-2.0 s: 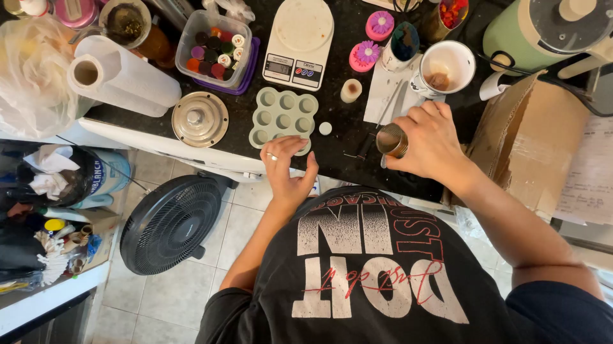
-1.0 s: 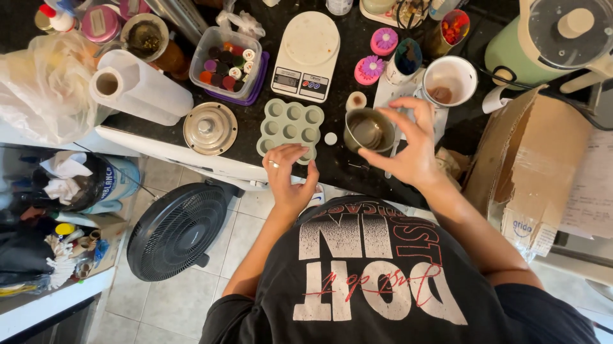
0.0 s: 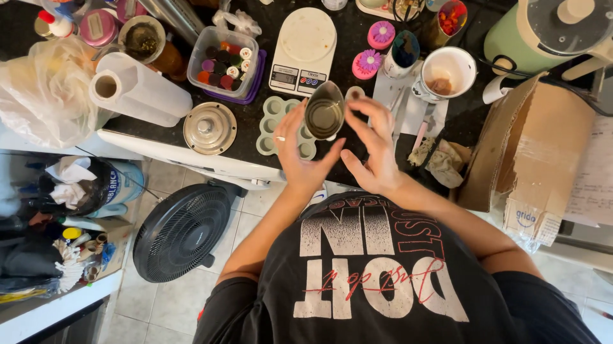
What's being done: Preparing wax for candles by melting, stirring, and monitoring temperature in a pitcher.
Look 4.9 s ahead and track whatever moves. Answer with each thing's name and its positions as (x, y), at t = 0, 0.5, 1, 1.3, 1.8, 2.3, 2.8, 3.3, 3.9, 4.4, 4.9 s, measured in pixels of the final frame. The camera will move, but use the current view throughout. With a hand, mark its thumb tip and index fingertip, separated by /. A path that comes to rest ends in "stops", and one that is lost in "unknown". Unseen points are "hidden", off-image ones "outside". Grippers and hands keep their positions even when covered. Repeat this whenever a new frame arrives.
gold tin can pitcher with spout: (325, 112) (322, 116) (333, 113) (330, 118) (332, 144) (335, 142) (340, 143) (340, 141) (346, 138) (344, 133) (339, 129)
silver table knife: (396, 119) (396, 119) (402, 139) (430, 136) (370, 132) (366, 132) (362, 136) (328, 138) (337, 143) (353, 141) (337, 145)
left hand: (342, 137)/(304, 107) (337, 127)/(308, 105) (344, 126)/(322, 99) (340, 132)/(331, 96) (332, 164)/(347, 123) (336, 157)/(350, 121) (343, 157)/(355, 122) (344, 155)/(354, 117) (347, 150)/(356, 116) (347, 143)/(353, 112) (345, 141)/(346, 107)
right hand: (340, 147)/(342, 112) (392, 147)/(407, 152) (393, 156)/(404, 166) (455, 176)/(449, 178) (464, 145)/(413, 144) (476, 152)/(421, 140) (474, 151)/(418, 139) (428, 146)/(405, 133) (440, 143)/(401, 130) (455, 142)/(413, 130) (444, 142)/(413, 129)

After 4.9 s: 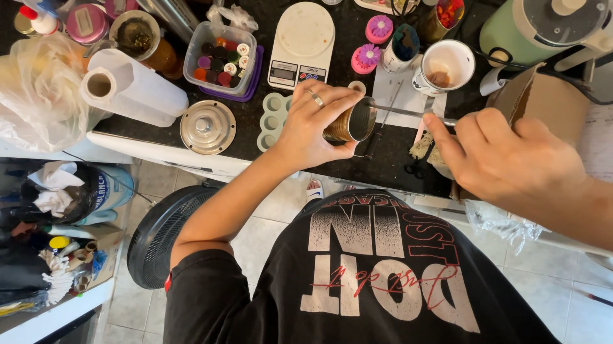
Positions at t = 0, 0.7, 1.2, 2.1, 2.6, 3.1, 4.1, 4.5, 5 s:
gold tin can pitcher with spout: (351, 120) (350, 120) (348, 121) (351, 116) (353, 116) (353, 118) (359, 110) stops
silver table knife: (421, 116) (420, 115) (416, 104) (411, 109) (399, 113) (417, 113) (395, 107) (395, 103) (396, 111)
left hand: (355, 133)/(359, 97) (356, 131)/(360, 97) (355, 131)/(358, 97) (355, 127)/(358, 93) (355, 125)/(357, 96) (356, 125)/(360, 98) stops
right hand: (461, 128)/(429, 117) (444, 129)/(437, 120) (470, 119)/(427, 103) (462, 116)/(422, 106) (441, 127)/(414, 115) (465, 122)/(433, 118) (436, 115)/(413, 99) (441, 114)/(413, 95) (432, 114)/(410, 100)

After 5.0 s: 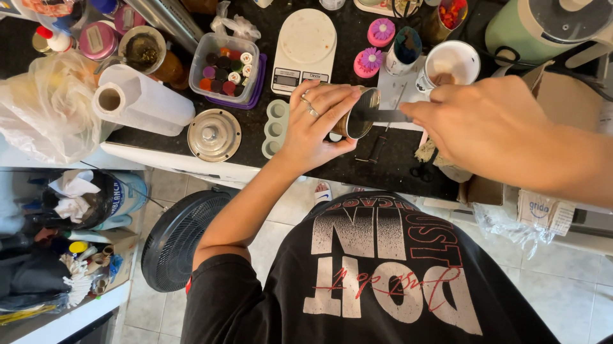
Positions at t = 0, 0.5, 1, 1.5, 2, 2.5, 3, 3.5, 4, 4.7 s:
gold tin can pitcher with spout: (354, 113) (353, 111) (351, 110) (349, 106) (351, 108) (332, 113) (330, 110) (331, 102) (349, 104) (364, 106)
silver table knife: (395, 116) (400, 104) (393, 113) (400, 108) (395, 107) (410, 112) (409, 116) (422, 107) (445, 93) (425, 125)
left hand: (358, 126)/(358, 95) (355, 123)/(354, 94) (353, 120)/(356, 93) (352, 120)/(351, 87) (355, 125)/(352, 92) (336, 138)/(351, 88) (330, 136)/(350, 90) (335, 123)/(350, 77) (358, 125)/(361, 78) (368, 121)/(367, 87)
right hand: (431, 118)/(408, 105) (446, 99)/(423, 109) (445, 121)/(409, 111) (449, 121)/(413, 113) (436, 111)/(406, 108) (454, 118)/(429, 113) (461, 126)/(427, 119) (460, 119)/(431, 107) (454, 94)/(453, 84) (413, 127)/(424, 122)

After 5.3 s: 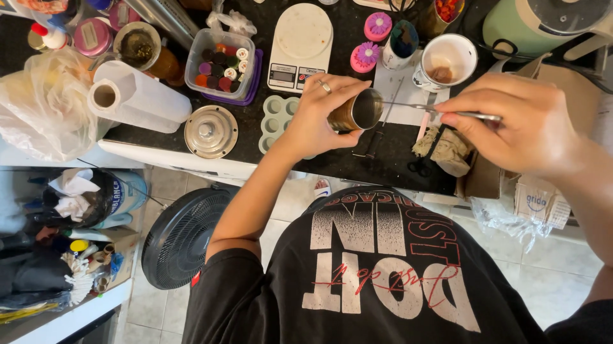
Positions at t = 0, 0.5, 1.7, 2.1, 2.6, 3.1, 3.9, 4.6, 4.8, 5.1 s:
gold tin can pitcher with spout: (356, 110) (354, 110) (350, 98) (350, 94) (348, 93) (351, 93) (358, 97) (354, 94) stops
silver table knife: (439, 110) (441, 110) (430, 140) (480, 102) (448, 109) (473, 102) (427, 97) (403, 116) (392, 129) (391, 128)
left hand: (362, 128)/(369, 87) (356, 132)/(371, 87) (361, 112)/(346, 77) (358, 107)/(344, 77) (358, 105)/(343, 79) (361, 106)/(357, 81) (368, 116)/(360, 88) (365, 116)/(353, 85) (363, 119)/(352, 84) (362, 114)/(352, 84)
right hand: (441, 117)/(441, 110) (448, 116)/(441, 112) (462, 175)/(449, 158) (554, 99)/(530, 95) (497, 103)/(486, 104) (530, 93)/(510, 101) (442, 95)/(437, 92) (390, 114)/(388, 104) (381, 135)/(381, 125) (383, 132)/(381, 124)

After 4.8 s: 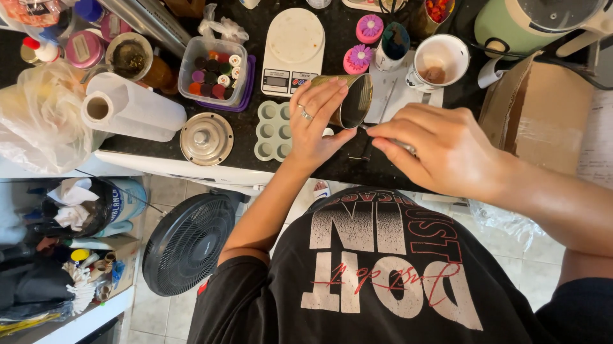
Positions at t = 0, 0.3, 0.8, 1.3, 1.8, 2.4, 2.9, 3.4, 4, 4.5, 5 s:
gold tin can pitcher with spout: (346, 100) (346, 101) (347, 101) (346, 101) (340, 98) (342, 99) (342, 98) (332, 97) (329, 101) (335, 98) (317, 95)
silver table knife: (385, 136) (380, 135) (391, 128) (393, 136) (391, 142) (423, 136) (435, 95) (449, 106) (392, 159) (441, 146) (471, 112)
left hand: (357, 125)/(345, 90) (356, 119)/(345, 90) (357, 118)/(345, 91) (354, 116)/(342, 91) (347, 112)/(329, 88) (349, 110)/(334, 88) (349, 113)/(331, 87) (342, 109)/(319, 87) (345, 113)/(321, 83) (344, 116)/(336, 93) (333, 110)/(302, 83)
right hand: (375, 142)/(374, 131) (377, 139)/(374, 130) (379, 127)/(376, 117) (382, 135)/(378, 127) (412, 148)/(407, 138) (432, 141)/(422, 133) (484, 72)/(472, 75) (504, 94)/(490, 95) (438, 189)/(434, 175) (491, 170)/(490, 157) (532, 128)/(523, 125)

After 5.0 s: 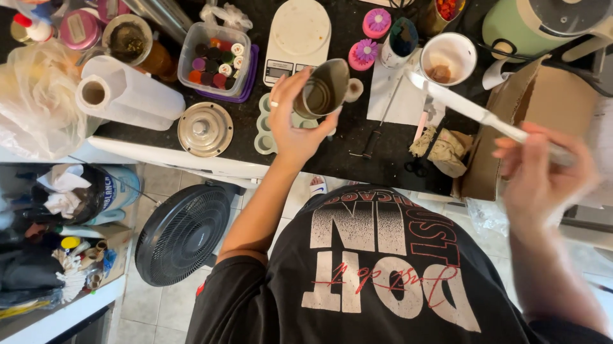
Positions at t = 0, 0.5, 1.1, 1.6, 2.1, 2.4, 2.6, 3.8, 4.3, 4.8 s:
gold tin can pitcher with spout: (322, 90) (318, 101) (314, 102) (328, 111) (337, 126) (338, 128) (333, 127) (337, 131) stops
silver table knife: (484, 116) (404, 132) stops
black digital probe thermometer: (377, 129) (377, 129) (381, 122) (445, 137) (518, 187) (441, 175) (433, 178) (430, 172) (432, 171) (437, 191)
left hand: (336, 106)/(307, 77) (333, 116)/(306, 84) (328, 118)/(303, 84) (337, 128)/(322, 99) (345, 159)/(335, 122) (351, 155)/(342, 125) (347, 153)/(336, 122) (351, 156)/(339, 124) stops
right hand: (537, 133)/(527, 129) (393, 162)/(405, 154) (368, 148)/(381, 154) (456, 158)/(466, 156) (567, 208)/(586, 199) (426, 155)/(443, 143) (418, 158)/(434, 147) (416, 159)/(412, 148) (407, 161)/(417, 138) (401, 174)/(411, 154)

